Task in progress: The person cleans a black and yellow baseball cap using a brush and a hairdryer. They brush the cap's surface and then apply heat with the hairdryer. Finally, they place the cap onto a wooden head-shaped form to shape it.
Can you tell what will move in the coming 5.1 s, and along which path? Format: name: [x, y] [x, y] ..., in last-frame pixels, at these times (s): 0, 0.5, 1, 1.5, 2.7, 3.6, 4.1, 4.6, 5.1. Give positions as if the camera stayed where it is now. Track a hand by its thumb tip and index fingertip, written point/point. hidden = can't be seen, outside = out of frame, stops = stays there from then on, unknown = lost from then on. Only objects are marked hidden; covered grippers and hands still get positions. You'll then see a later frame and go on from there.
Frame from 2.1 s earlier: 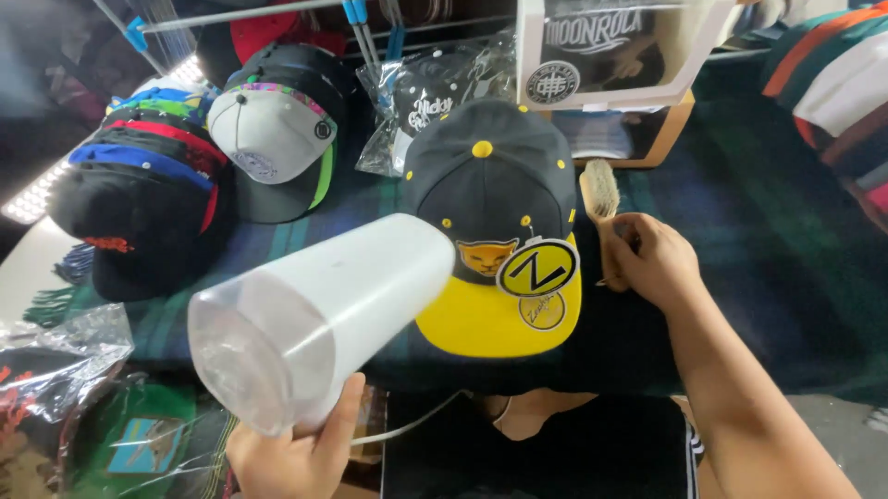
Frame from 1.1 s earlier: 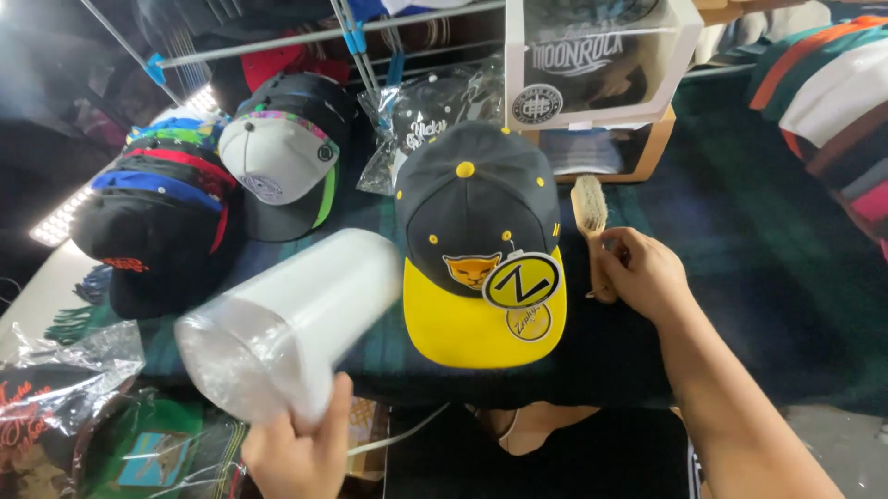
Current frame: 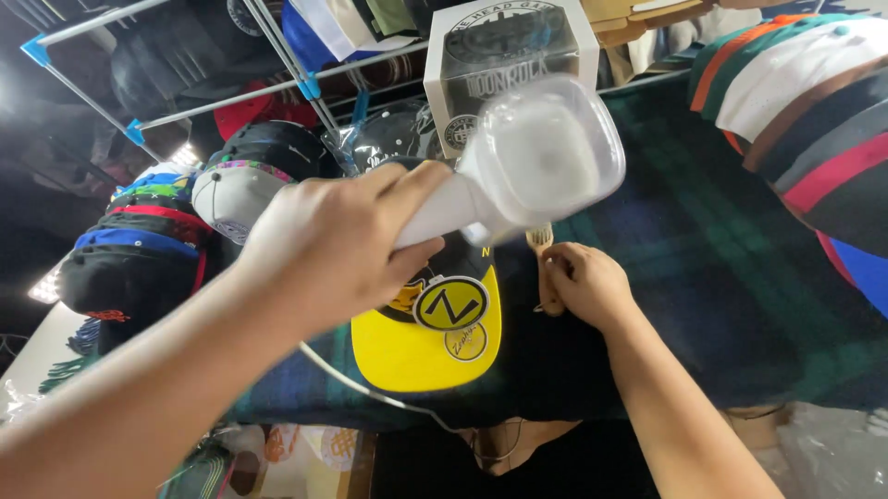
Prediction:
white hairdryer: [527, 164] [425, 68] [280, 120] [224, 197] [291, 351] [395, 293] [442, 119] [294, 73] [247, 167]
left hand: [439, 251]/[440, 162] [388, 127]/[374, 82] [260, 161]/[246, 164] [215, 240]/[220, 259] [278, 435]/[278, 407] [349, 373]/[333, 331] [410, 230]/[382, 165] [307, 162]/[274, 120] [247, 221]/[237, 216]

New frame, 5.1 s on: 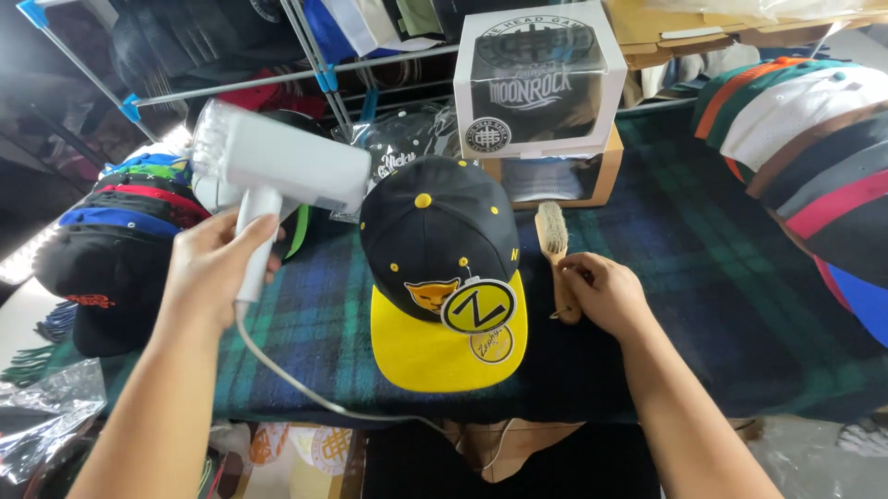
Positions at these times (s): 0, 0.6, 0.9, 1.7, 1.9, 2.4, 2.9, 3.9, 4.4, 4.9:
white hairdryer: [282, 159] [286, 130] [387, 75] [262, 311] [287, 336] [313, 224] [520, 148] [631, 275] [629, 168] [416, 99]
left hand: [278, 216]/[264, 209] [281, 191]/[266, 179] [370, 144]/[354, 115] [267, 389]/[265, 377] [302, 412]/[276, 412] [307, 316]/[267, 284] [476, 272]/[442, 193] [355, 192]/[402, 180] stops
right hand: [567, 273]/[562, 263] [568, 273]/[562, 264] [570, 272]/[563, 264] [557, 280]/[555, 267] [560, 275]/[556, 267] [566, 278]/[560, 267] [577, 295]/[586, 223] [613, 312]/[595, 298] [615, 235]/[610, 198] [449, 165]/[446, 133]

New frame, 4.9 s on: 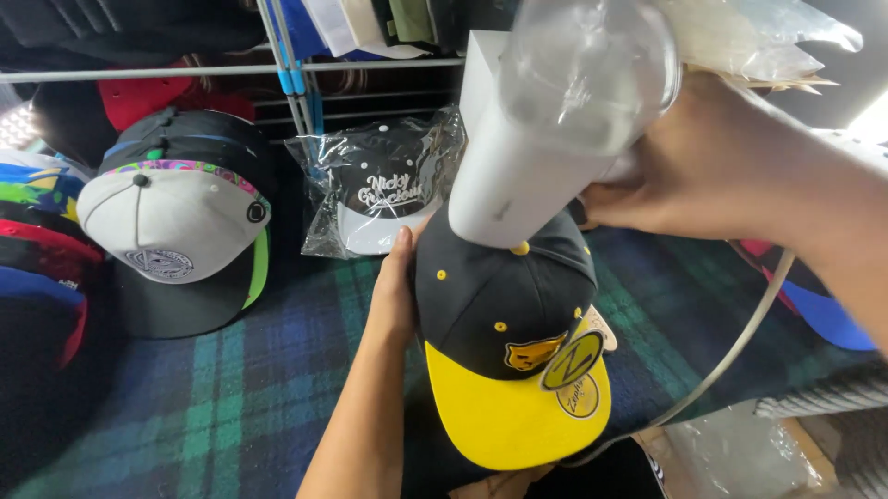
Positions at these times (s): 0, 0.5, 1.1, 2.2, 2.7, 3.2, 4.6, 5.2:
white hairdryer: [555, 125] [311, 205] [644, 125] hidden hidden [716, 448] [662, 288] [662, 288]
left hand: [406, 229]/[451, 210] [391, 227]/[441, 226] [406, 235]/[438, 211] [426, 241]/[451, 202] [427, 250]/[448, 209] [421, 253]/[442, 214] [436, 421]/[421, 375] [439, 367]/[472, 375]
right hand: [600, 204]/[593, 167] [405, 197]/[359, 148] [644, 190]/[642, 184] unknown

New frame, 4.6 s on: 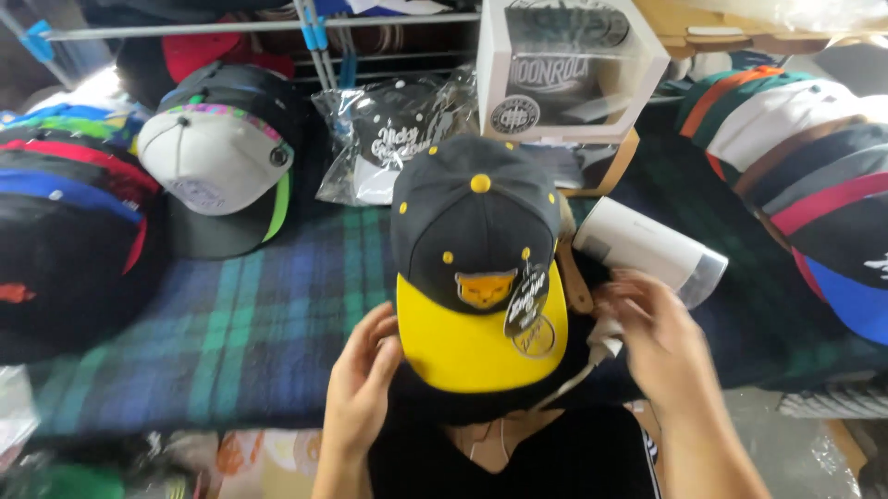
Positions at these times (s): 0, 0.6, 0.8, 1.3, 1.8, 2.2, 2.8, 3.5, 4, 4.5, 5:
black and yellow baseball cap: [479, 263] [476, 264] [479, 266] [478, 265] [485, 263] [527, 304] [527, 433] [497, 305] [493, 290] [484, 291] [484, 294]
left hand: [392, 344]/[389, 306] [396, 296]/[431, 310] [405, 315]/[441, 301] [403, 311]/[413, 303] [392, 239]/[394, 202] [374, 317]/[370, 208] [413, 397]/[419, 374] [434, 290]/[403, 234] [434, 210]/[432, 164] [394, 187]/[420, 146] [377, 190]/[417, 164]
right hand: [622, 302]/[617, 277] [563, 279]/[530, 296] [559, 286]/[519, 285] [567, 295]/[564, 274] [578, 214]/[571, 168] [705, 284]/[683, 175] [633, 354]/[620, 346] [567, 215]/[568, 200] [523, 194]/[503, 167] [564, 167]/[538, 184] [553, 182]/[528, 193]

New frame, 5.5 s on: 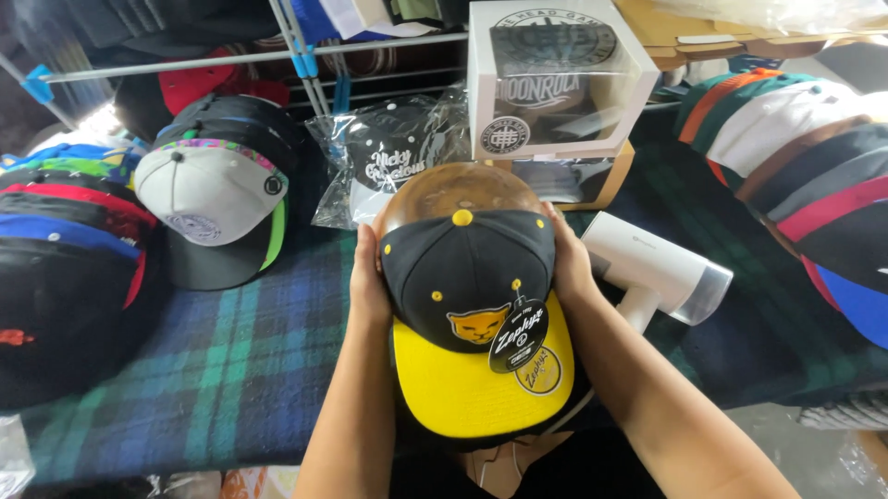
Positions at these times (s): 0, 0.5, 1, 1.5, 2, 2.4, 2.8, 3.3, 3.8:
left hand: [349, 210]/[409, 202] [360, 216]/[394, 192] [363, 221]/[391, 197] [376, 220]/[407, 199] [372, 219]/[399, 198] stops
right hand: [546, 211]/[539, 197] [539, 215]/[529, 191] [532, 210]/[524, 194] [529, 237]/[530, 205] [529, 230]/[515, 205] [536, 223]/[521, 207] [534, 222]/[521, 203] [541, 224]/[524, 206] [542, 223]/[528, 204]

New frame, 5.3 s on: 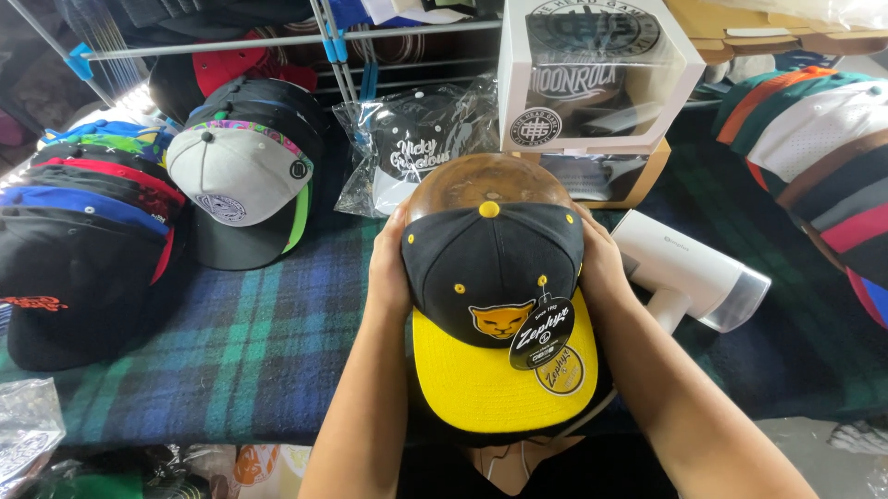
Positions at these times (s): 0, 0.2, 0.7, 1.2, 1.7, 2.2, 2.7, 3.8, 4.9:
black and yellow baseball cap: [497, 316] [497, 316] [498, 315] [499, 315] [497, 315] [497, 315] [497, 315] [591, 458] [742, 378]
left hand: [402, 209]/[430, 185] [402, 208]/[430, 184] [400, 206]/[429, 184] [399, 207]/[427, 184] [400, 208]/[427, 185] [400, 208]/[428, 184] [386, 217]/[413, 206] [487, 445]/[522, 439] [608, 396]/[630, 371]
right hand: [566, 222]/[547, 202] [570, 217]/[555, 198] [569, 219]/[553, 198] [570, 219]/[553, 199] [568, 223]/[548, 203] [574, 222]/[554, 207] [586, 199]/[566, 226] [698, 462]/[638, 425] [761, 468]/[760, 425]

